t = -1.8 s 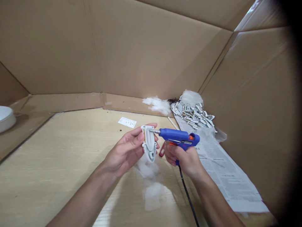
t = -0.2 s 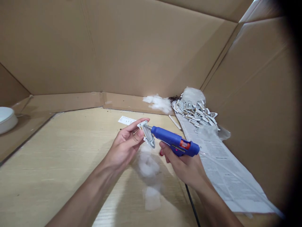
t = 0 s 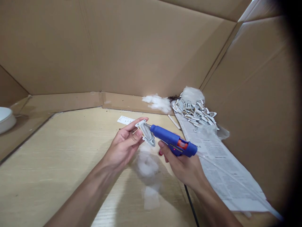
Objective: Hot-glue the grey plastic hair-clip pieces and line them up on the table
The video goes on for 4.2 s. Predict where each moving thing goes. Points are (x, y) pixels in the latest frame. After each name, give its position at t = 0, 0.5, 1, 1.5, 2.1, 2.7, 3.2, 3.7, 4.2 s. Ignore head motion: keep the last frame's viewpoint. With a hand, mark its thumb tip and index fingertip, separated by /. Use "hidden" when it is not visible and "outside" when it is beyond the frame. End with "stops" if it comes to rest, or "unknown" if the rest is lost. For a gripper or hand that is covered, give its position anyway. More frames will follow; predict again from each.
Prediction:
blue hot glue gun: (174, 141) (184, 140) (191, 129) (192, 128) (200, 122) (229, 121) (194, 129) (188, 134) (200, 126)
grey plastic hair-clip piece: (146, 133) (146, 135) (148, 140) (156, 152) (154, 150) (150, 146) (149, 147) (148, 147) (150, 149)
left hand: (145, 129)/(147, 120) (142, 129)/(149, 120) (144, 131)/(152, 126) (156, 142)/(159, 136) (154, 140)/(161, 142) (150, 139)/(157, 137) (149, 138)/(156, 139) (149, 136)/(153, 139) (152, 138)/(154, 141)
right hand: (159, 142)/(162, 147) (164, 139)/(170, 150) (174, 127)/(173, 141) (167, 138)/(178, 138) (186, 132)/(190, 130) (208, 120)/(216, 121) (175, 129)/(177, 131) (167, 145)/(169, 141) (179, 137)/(185, 140)

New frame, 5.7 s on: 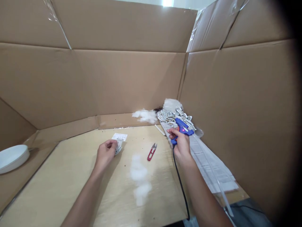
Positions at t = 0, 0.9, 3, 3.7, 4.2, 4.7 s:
blue hot glue gun: (183, 127) (182, 127) (188, 127) (206, 166) (200, 161) (196, 166)
grey plastic hair-clip piece: (118, 146) (89, 144) (89, 150) stops
left hand: (118, 141)/(118, 144) (91, 143)/(89, 143) (131, 154)/(127, 158) (137, 158)/(133, 157) (135, 156)/(130, 160) (132, 152)/(129, 156)
right hand: (170, 128)/(176, 129) (170, 130)/(175, 130) (191, 119)/(183, 134) (202, 158)/(199, 175) (193, 155)/(197, 172) (189, 163)/(197, 174)

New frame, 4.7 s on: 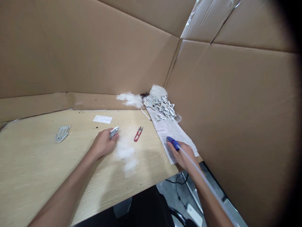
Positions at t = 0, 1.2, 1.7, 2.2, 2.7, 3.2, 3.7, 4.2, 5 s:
blue hot glue gun: (175, 144) (176, 124) (141, 113) (139, 118) (136, 120) (137, 120) (140, 120) (141, 120) (141, 122)
grey plastic hair-clip piece: (114, 132) (111, 129) (112, 128) (114, 131) (118, 128) (121, 129) (120, 130) (119, 130) (117, 129)
left hand: (118, 135)/(115, 139) (117, 129)/(114, 134) (122, 126)/(119, 132) (114, 120)/(120, 124) (122, 130)/(124, 128) (125, 130)/(125, 132) (124, 129)/(125, 132) (125, 130)/(124, 128) (123, 131)/(123, 125)
right hand: (169, 142)/(174, 150) (166, 125)/(171, 130) (130, 123)/(135, 123) (126, 126)/(134, 126) (124, 130)/(132, 128) (125, 130)/(133, 128) (127, 128)/(134, 129) (131, 121)/(134, 128) (136, 124)/(136, 133)

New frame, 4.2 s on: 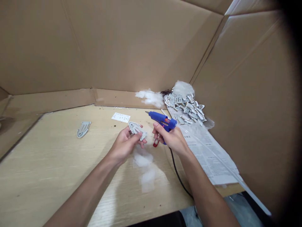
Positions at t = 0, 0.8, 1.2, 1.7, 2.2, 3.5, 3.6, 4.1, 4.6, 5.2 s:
blue hot glue gun: (164, 122) (165, 126) (166, 126) (166, 125) (167, 125) (166, 126) (166, 127) (165, 129) stops
left hand: (144, 133)/(143, 129) (143, 135)/(142, 127) (141, 136)/(143, 129) (141, 137)/(143, 126) (141, 137)/(144, 128) (132, 126)/(145, 127) stops
right hand: (153, 123)/(155, 130) (160, 128)/(157, 138) (160, 127)/(158, 138) (161, 126)/(159, 139) (159, 127)/(157, 139) (159, 129)/(157, 140) (159, 129)/(157, 141) (161, 133)/(156, 145) (159, 134)/(156, 147) (157, 133)/(158, 147)

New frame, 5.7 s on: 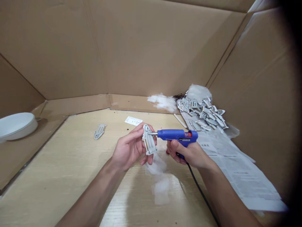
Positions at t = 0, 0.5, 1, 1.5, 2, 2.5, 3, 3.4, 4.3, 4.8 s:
grey plastic hair-clip piece: (149, 139) (150, 140) (150, 138) (150, 138) (150, 138) (149, 138) (150, 136) (151, 134) stops
left hand: (144, 129)/(151, 133) (145, 129)/(151, 132) (145, 129)/(151, 130) (145, 128)/(150, 131) (145, 128)/(151, 130) (145, 128)/(150, 130) (145, 128)/(151, 128) (146, 129)/(151, 125) stops
right hand: (171, 140)/(175, 155) (169, 140)/(175, 156) (169, 140)/(175, 157) (168, 140)/(173, 156) (166, 143)/(170, 152) (161, 141)/(168, 150) (161, 141)/(168, 149) (161, 141)/(167, 148) (167, 146)/(172, 150) (162, 138)/(167, 148)

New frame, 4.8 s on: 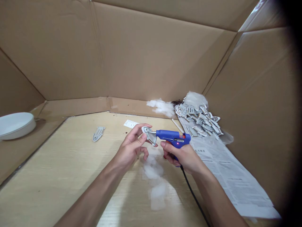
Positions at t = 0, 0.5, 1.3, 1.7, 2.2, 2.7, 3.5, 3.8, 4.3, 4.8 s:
blue hot glue gun: (175, 137) (168, 142) (193, 127) (207, 126) (179, 139) (175, 141) (172, 142) (164, 143) (201, 125) (191, 123)
grey plastic hair-clip piece: (150, 136) (147, 133) (146, 140) (145, 136) (146, 142) (147, 143) (147, 141) (143, 138) (110, 130) (105, 132)
left hand: (148, 133)/(150, 127) (144, 129)/(146, 126) (149, 142)/(145, 133) (146, 138)/(145, 131) (150, 135)/(147, 133) (152, 137)/(149, 133) (152, 137)/(146, 136) (147, 132)/(141, 133) (110, 128)/(106, 124) (142, 139)/(141, 140)
right hand: (160, 142)/(165, 152) (164, 143)/(169, 151) (181, 126)/(183, 131) (191, 121)/(194, 129) (166, 143)/(169, 150) (163, 145)/(167, 152) (162, 145)/(165, 150) (162, 144)/(168, 151) (191, 122)/(190, 128) (187, 129)/(191, 127)

